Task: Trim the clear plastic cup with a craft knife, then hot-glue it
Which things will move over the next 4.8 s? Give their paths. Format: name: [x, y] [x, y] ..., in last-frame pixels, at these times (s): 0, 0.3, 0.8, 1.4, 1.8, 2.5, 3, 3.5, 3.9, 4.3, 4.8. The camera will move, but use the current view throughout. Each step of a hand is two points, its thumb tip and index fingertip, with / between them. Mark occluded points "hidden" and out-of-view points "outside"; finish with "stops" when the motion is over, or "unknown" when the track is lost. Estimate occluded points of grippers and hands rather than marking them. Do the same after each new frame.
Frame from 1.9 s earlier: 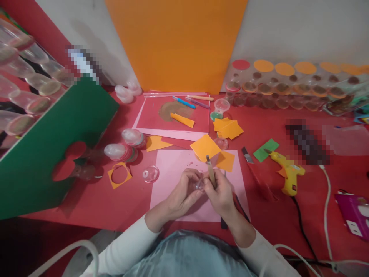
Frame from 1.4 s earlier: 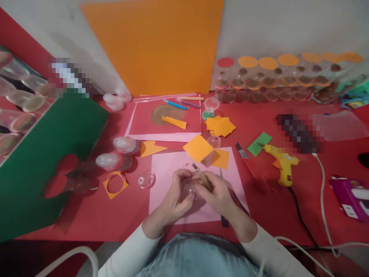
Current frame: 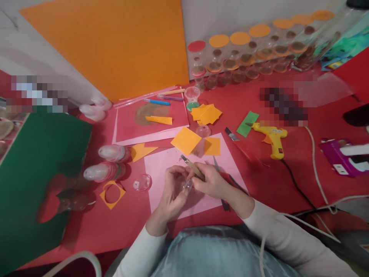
small clear plastic cup: [184, 185] [187, 184] [185, 181] [186, 177] [187, 176] [186, 177] [188, 177] stops
craft knife with tan handle: [194, 168] [195, 168] [197, 165] [198, 167] [196, 167] [197, 166] [198, 165] [200, 164] stops
left hand: [190, 187]/[184, 174] [191, 187]/[188, 173] [189, 183]/[193, 173] [188, 179]/[192, 173] [189, 178]/[195, 174] [189, 178]/[193, 173] [191, 178]/[193, 174] [194, 176]/[194, 169] [189, 172]/[193, 164] [193, 175]/[194, 165] [192, 176]/[194, 167]
right hand: [194, 181]/[191, 181] [195, 180]/[192, 180] [193, 172]/[193, 176] [192, 175]/[193, 176] [197, 173]/[195, 175] [197, 173]/[194, 176] [199, 173]/[195, 175] [195, 168]/[190, 171] [193, 168]/[197, 171] [197, 168]/[202, 172] [198, 169]/[203, 172]

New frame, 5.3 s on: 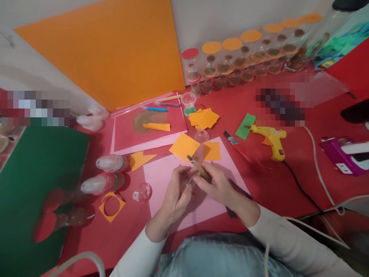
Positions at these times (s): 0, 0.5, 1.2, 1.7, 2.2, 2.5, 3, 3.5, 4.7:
craft knife with tan handle: [200, 169] [199, 169] [202, 168] [201, 173] [201, 169] [205, 167] [198, 178] [197, 180] [195, 180]
right hand: [194, 177]/[194, 178] [196, 180]/[197, 179] [196, 178]/[194, 175] [198, 174]/[204, 182] [198, 174]/[203, 179] [200, 172]/[200, 175] [192, 185]/[193, 185] stops

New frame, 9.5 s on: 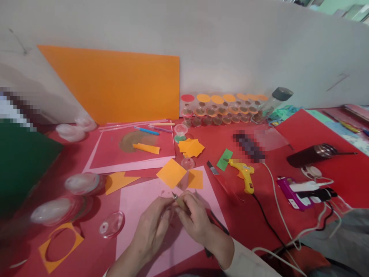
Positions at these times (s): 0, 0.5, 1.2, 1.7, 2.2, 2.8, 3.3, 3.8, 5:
small clear plastic cup: [171, 211] [168, 212] [169, 214] [171, 214] [172, 214] [175, 216] [175, 215] [178, 216] [175, 215]
craft knife with tan handle: [181, 203] [179, 207] [178, 205] [181, 205] [183, 203] [187, 207] [186, 205] [189, 202] [190, 203]
left hand: [168, 208]/[175, 203] [171, 214]/[173, 202] [172, 218]/[177, 205] [173, 218]/[177, 203] [173, 219]/[177, 201] [176, 220]/[180, 204] [173, 219]/[178, 201] [176, 221]/[180, 202] [175, 216]/[177, 200]
right hand: [178, 207]/[181, 214] [175, 212]/[179, 214] [177, 217]/[178, 217] [181, 217]/[182, 218] [179, 217]/[179, 215] [182, 217]/[183, 219] [179, 217]/[181, 218] [182, 216]/[183, 216] [180, 207]/[184, 214]

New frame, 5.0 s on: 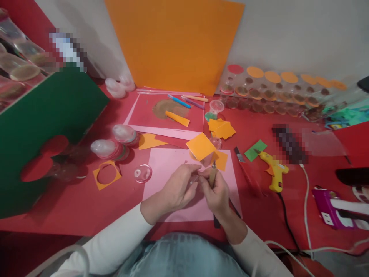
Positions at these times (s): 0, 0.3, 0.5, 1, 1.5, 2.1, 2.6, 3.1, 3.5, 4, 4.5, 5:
right hand: [201, 176]/[204, 184] [202, 176]/[204, 182] [202, 177]/[205, 181] [204, 176]/[201, 179] [202, 182]/[201, 183] [201, 182]/[201, 179] stops

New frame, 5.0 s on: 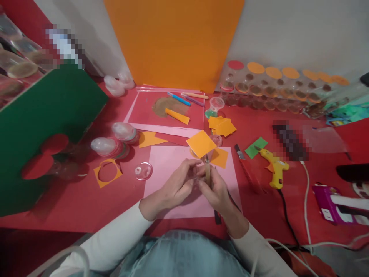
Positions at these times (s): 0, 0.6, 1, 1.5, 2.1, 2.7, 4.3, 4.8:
left hand: [196, 180]/[202, 165] [198, 182]/[205, 170] [196, 180]/[203, 173] [196, 177]/[204, 168] [194, 180]/[202, 166] [196, 178]/[203, 166] [196, 178]/[204, 166] [191, 172]/[200, 166]
right hand: [200, 181]/[199, 177] [201, 179]/[200, 177] [201, 177]/[199, 176] [205, 173]/[202, 173] [200, 177]/[198, 180] stops

